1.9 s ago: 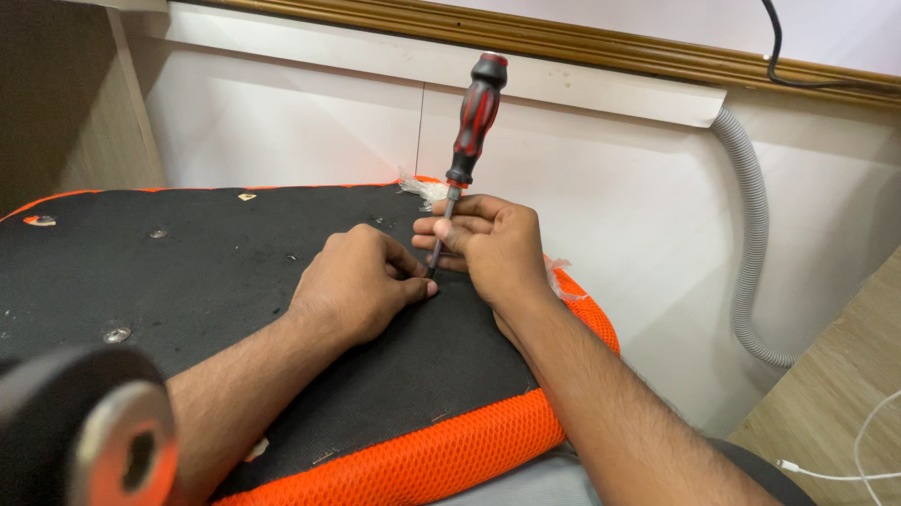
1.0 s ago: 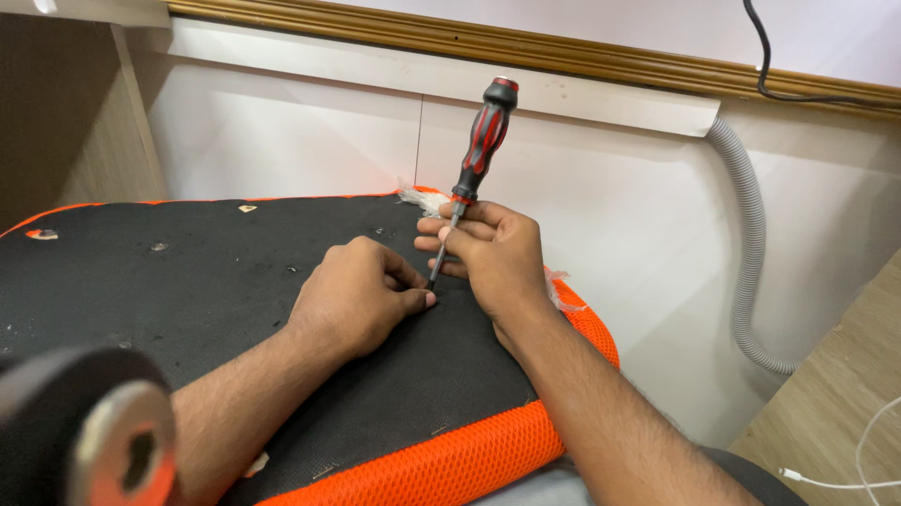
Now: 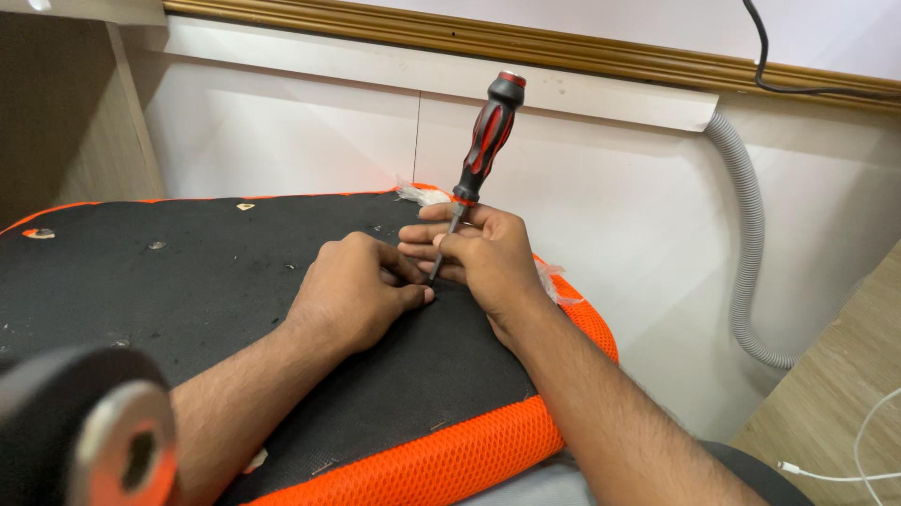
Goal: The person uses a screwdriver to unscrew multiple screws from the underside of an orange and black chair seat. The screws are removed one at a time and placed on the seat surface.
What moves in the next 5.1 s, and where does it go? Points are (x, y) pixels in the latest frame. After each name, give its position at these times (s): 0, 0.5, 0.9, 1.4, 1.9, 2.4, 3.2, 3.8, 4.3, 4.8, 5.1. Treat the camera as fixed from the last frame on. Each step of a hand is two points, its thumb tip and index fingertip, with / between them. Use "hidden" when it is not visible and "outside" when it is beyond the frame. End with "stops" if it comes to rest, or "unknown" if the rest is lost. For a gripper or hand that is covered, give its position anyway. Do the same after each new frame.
red and black screwdriver: (473, 171) (458, 170) (454, 169) (460, 171) (456, 172) (451, 175) (437, 172) (457, 174) stops
left hand: (427, 299)/(412, 286) (424, 298)/(411, 285) (424, 299)/(411, 287) (421, 296)/(412, 287) (423, 295)/(413, 286) (426, 299)/(413, 297) (429, 296)/(414, 292) (427, 300)/(419, 294) (428, 300)/(416, 299) (445, 294)/(433, 262) (426, 279)/(429, 279)
right hand: (440, 237)/(425, 216) (419, 234)/(430, 229) (415, 241)/(433, 232) (419, 238)/(439, 229) (427, 237)/(435, 231) (464, 149)/(448, 143) (423, 160)/(438, 160) (452, 163)/(462, 134) (472, 108)/(451, 55) (457, 113)/(465, 80) (461, 100)/(448, 89)

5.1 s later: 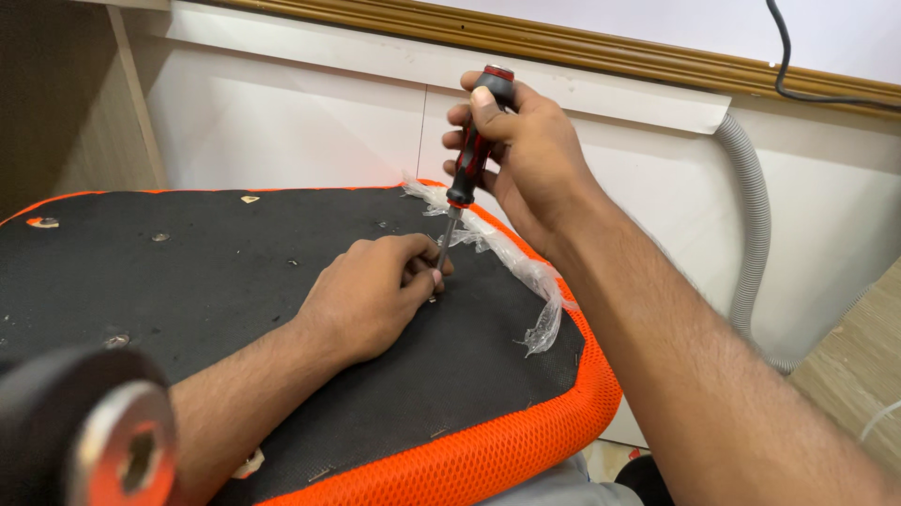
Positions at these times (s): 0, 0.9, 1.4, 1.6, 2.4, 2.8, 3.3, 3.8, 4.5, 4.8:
red and black screwdriver: (467, 171) (469, 174) (463, 171) (470, 174) (470, 177) (429, 179) (443, 175) (446, 171) (458, 177) (460, 180)
left hand: (432, 275)/(435, 275) (434, 295)/(425, 286) (429, 291)/(424, 275) (435, 295)/(419, 289) (434, 285)/(429, 279) (432, 287)/(428, 285) (435, 286)/(434, 284) (428, 291)/(432, 282) (426, 295)/(433, 283) (436, 300)/(437, 286)
right hand: (475, 95)/(461, 84) (475, 131)/(470, 130) (484, 118)/(451, 105) (481, 121)/(461, 123) (465, 138)/(462, 139) (442, 124)/(407, 95) (457, 122)/(422, 100) (449, 116)/(420, 100) (481, 35)/(455, 111) (438, 48)/(467, 123)

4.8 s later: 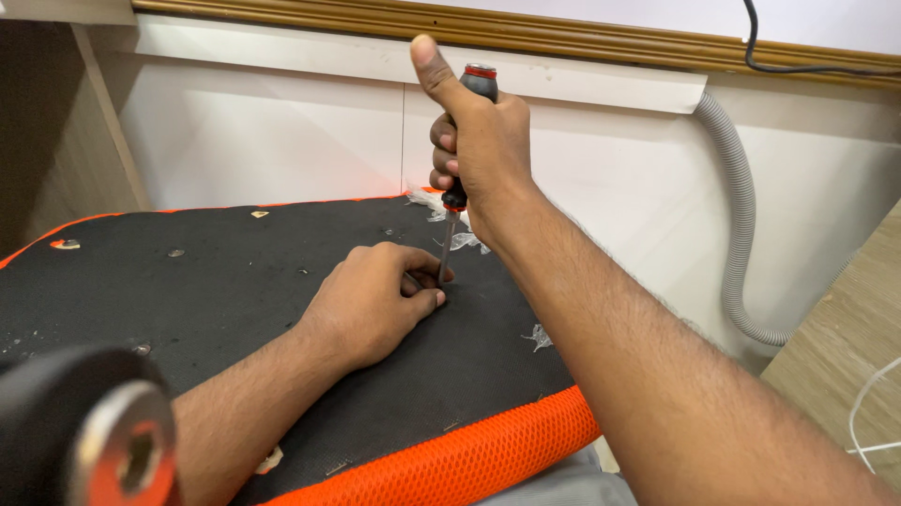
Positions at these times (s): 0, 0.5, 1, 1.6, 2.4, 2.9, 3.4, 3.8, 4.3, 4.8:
left hand: (442, 298)/(441, 285) (441, 301)/(447, 285) (433, 298)/(441, 289) (441, 289)/(442, 284) (440, 298)/(423, 289) (434, 297)/(422, 293) stops
right hand: (427, 54)/(461, 124) (443, 72)/(465, 127) (452, 88)/(459, 109) (477, 111)/(447, 127) (454, 181)/(442, 183) (431, 240)/(426, 228) (423, 247)/(436, 236) (436, 241)/(428, 228) (445, 239)/(439, 224) (430, 242)/(432, 229)

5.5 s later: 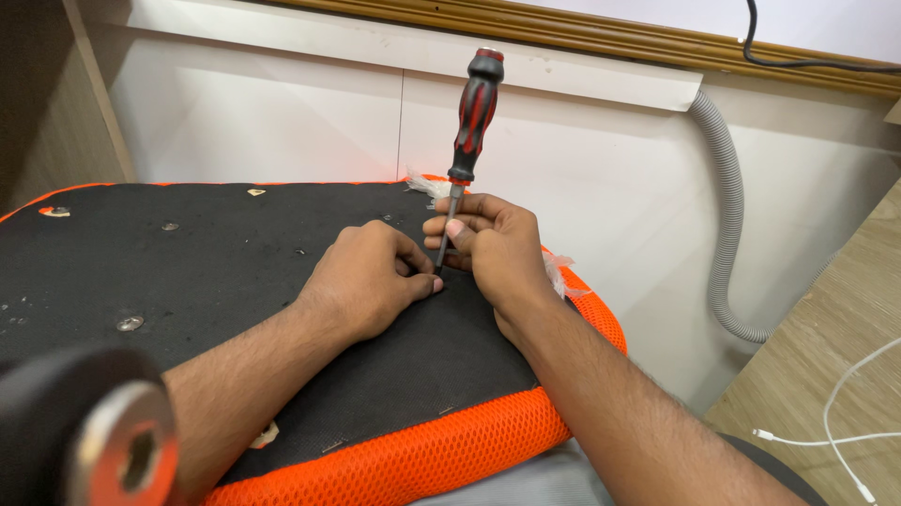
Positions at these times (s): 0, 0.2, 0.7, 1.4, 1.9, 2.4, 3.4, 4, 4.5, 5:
right hand: (451, 224)/(439, 207) (450, 219)/(441, 211) (448, 216)/(439, 209) (434, 227)/(434, 215) (435, 223)/(437, 223) (449, 218)/(438, 208) (433, 227)/(445, 215) (433, 223)/(434, 219) (448, 215)/(441, 207) (446, 224)/(432, 208)

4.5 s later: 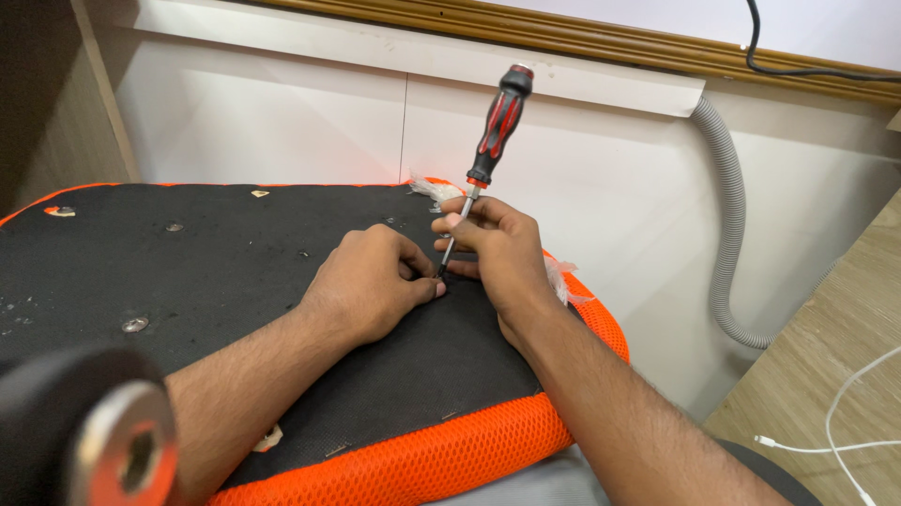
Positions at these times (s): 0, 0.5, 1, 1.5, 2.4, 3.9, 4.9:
red and black screwdriver: (483, 166) (463, 156) (481, 162) (488, 169) (482, 166) (487, 165) (462, 155)
left hand: (440, 293)/(425, 284) (440, 293)/(425, 284) (442, 290)/(410, 296) (428, 293)/(416, 275) stops

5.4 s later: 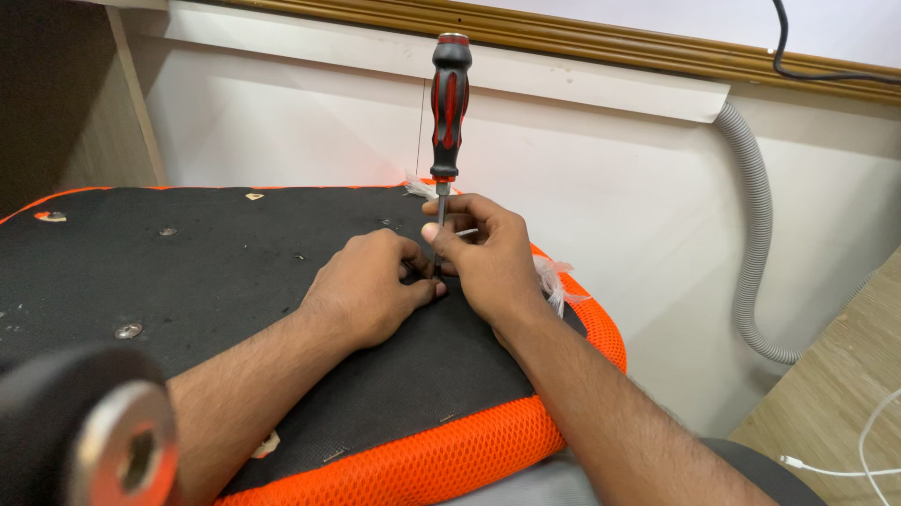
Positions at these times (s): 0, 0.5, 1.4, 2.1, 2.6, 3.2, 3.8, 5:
red and black screwdriver: (445, 155) (459, 157) (467, 160) (480, 163) (502, 172) (476, 164) (461, 161) (484, 170)
right hand: (427, 230)/(427, 214) (431, 231)/(449, 216) (447, 225)/(438, 206) (439, 229)/(451, 216) (459, 231)/(443, 210) (431, 225)/(439, 225) (423, 234)/(445, 230) (441, 225)/(443, 211)

